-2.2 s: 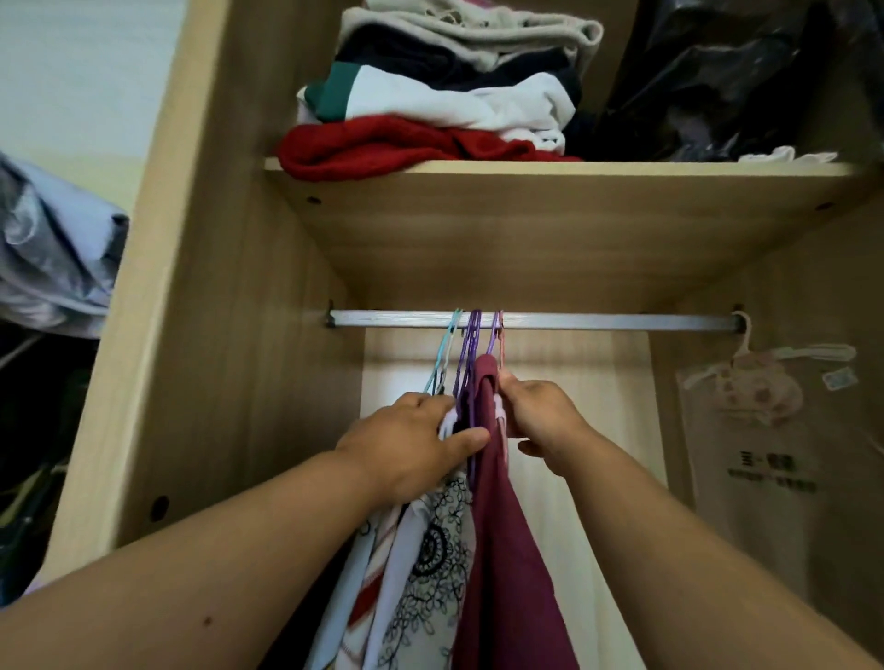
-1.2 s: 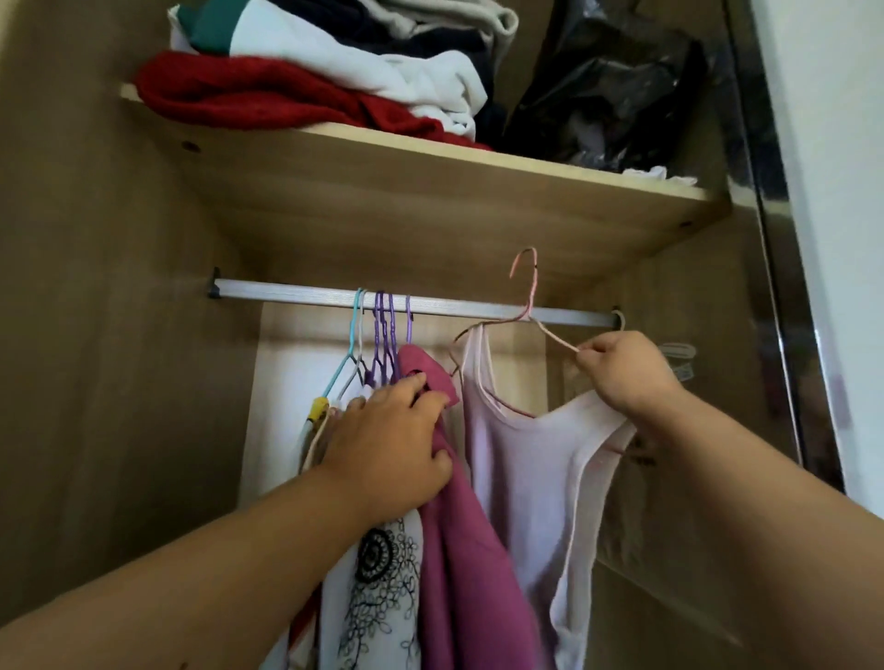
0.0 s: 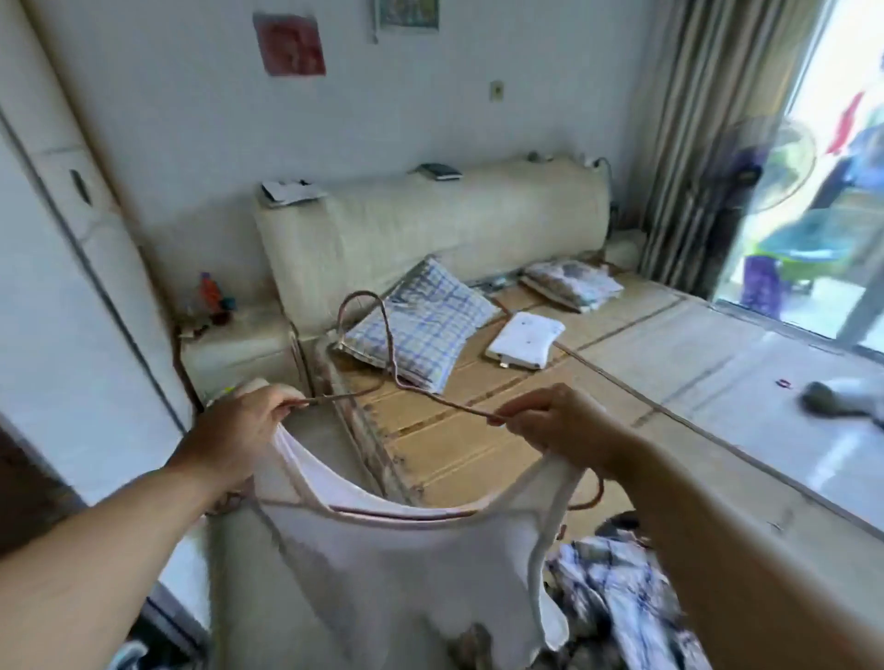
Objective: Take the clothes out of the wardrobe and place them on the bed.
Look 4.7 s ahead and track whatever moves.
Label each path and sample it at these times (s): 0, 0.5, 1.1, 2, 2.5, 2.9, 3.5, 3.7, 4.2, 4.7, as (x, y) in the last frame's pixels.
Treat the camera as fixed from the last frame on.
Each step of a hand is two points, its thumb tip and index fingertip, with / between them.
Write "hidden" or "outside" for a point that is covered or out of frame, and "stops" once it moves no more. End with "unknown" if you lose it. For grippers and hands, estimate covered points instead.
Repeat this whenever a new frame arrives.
pale tank top on pink hanger: (421, 587) outside outside hidden hidden hidden hidden hidden hidden hidden
left hand: (286, 407)/(300, 409) (624, 475)/(635, 482) (664, 528)/(649, 488) (139, 495)/(96, 396) unknown
right hand: (504, 425)/(491, 427) (864, 595)/(843, 580) (811, 596)/(796, 572) (162, 482)/(112, 402) unknown

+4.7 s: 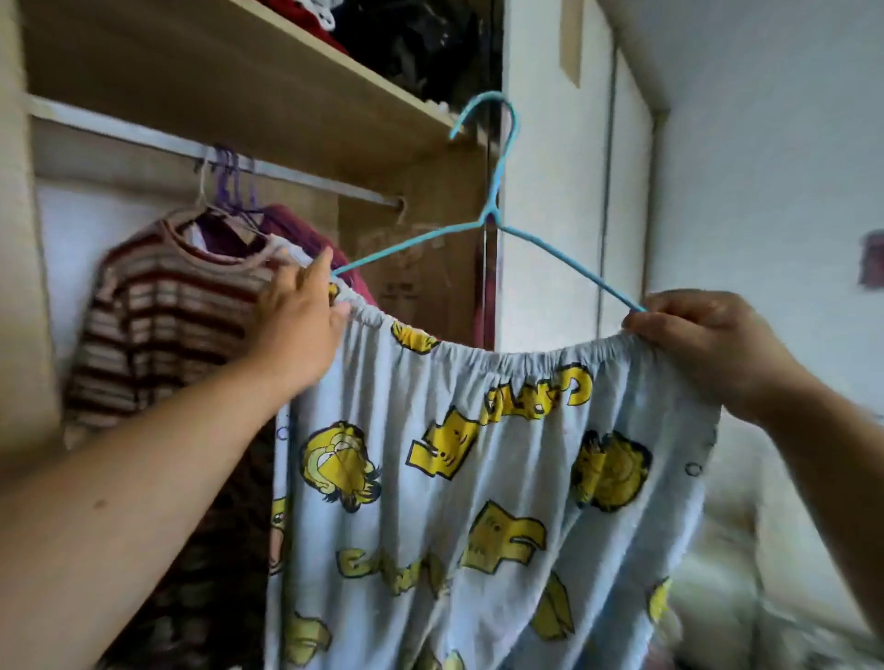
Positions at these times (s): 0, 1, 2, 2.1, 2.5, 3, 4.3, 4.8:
red and white striped shirt on hanger: (180, 359) (180, 359) (180, 359) (180, 359) (180, 359) (180, 359) (195, 359) (201, 349)
left hand: (340, 305)/(322, 256) outside unknown

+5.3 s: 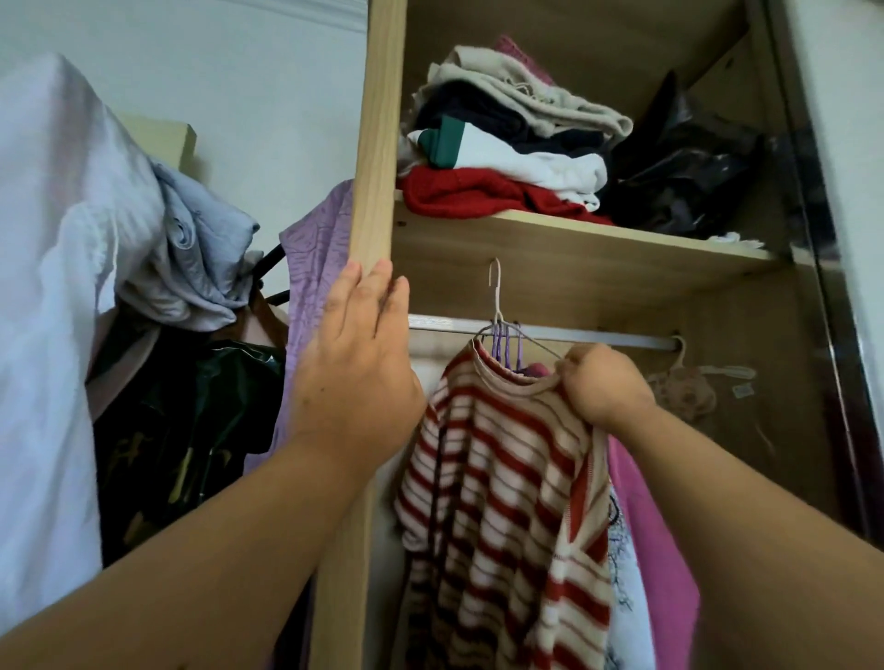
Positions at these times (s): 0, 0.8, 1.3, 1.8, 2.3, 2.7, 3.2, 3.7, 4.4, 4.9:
red and white striped shirt on hanger: (504, 511) outside hidden hidden hidden hidden hidden hidden hidden hidden
white button-up shirt on purple hanger: (518, 596) (518, 596) (518, 596) (518, 596) (518, 596) (518, 596) (518, 596) (518, 596) (518, 596) (477, 569)
left hand: (400, 350)/(391, 283) (775, 663)/(803, 668) unknown

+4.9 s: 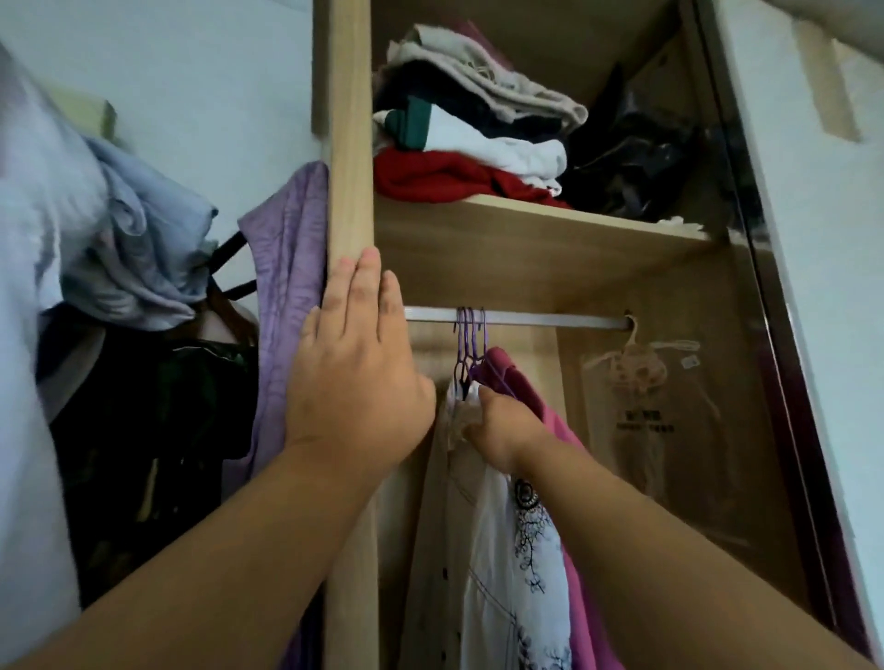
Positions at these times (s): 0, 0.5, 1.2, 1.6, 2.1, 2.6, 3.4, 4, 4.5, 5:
white button-up shirt on purple hanger: (470, 553) (467, 530) (511, 512) outside outside hidden hidden hidden hidden hidden
left hand: (412, 366)/(380, 267) (407, 363)/(372, 279) (404, 389)/(390, 301) (625, 501)/(586, 425) outside unknown
right hand: (470, 422)/(475, 397) (489, 385)/(483, 383) (583, 360)/(570, 361) outside/(861, 498) unknown

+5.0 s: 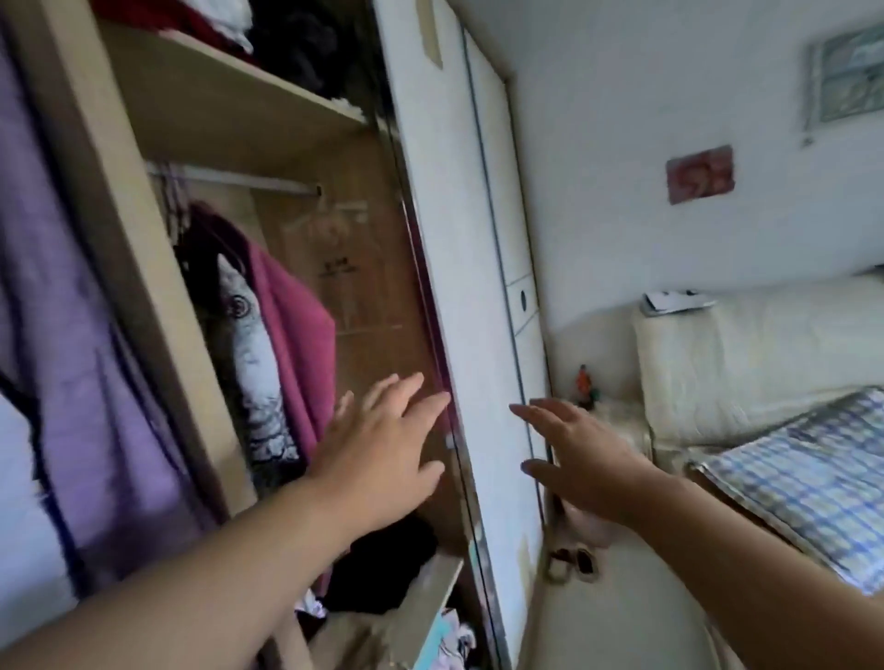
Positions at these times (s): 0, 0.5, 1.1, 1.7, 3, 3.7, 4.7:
floral blouse with black collar on hanger: (256, 373) (256, 373) (213, 365) (225, 354) (533, 472) outside outside
left hand: (446, 459)/(449, 380) (190, 254)/(136, 143) (190, 182)/(131, 62) (179, 177)/(115, 86) (414, 353)/(416, 353) (636, 568)/(646, 572) outside
right hand: (515, 458)/(505, 392) (272, 310)/(268, 250) (194, 260)/(182, 255) (233, 223)/(231, 228) (552, 320)/(557, 324) outside unknown

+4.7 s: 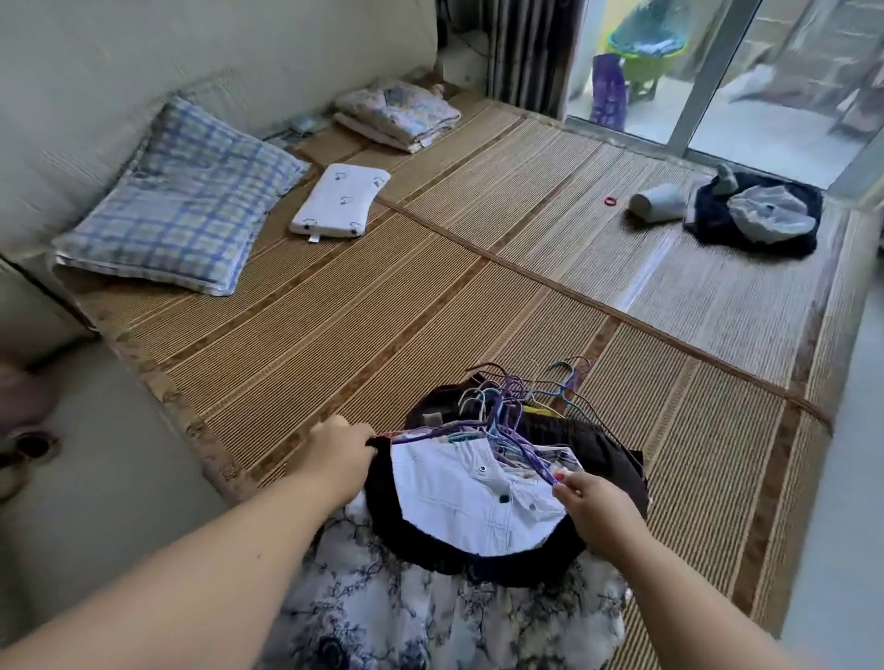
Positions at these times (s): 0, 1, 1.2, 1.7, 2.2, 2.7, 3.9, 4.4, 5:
floral blouse with black collar on hanger: (449, 608) hidden hidden hidden hidden hidden hidden hidden outside

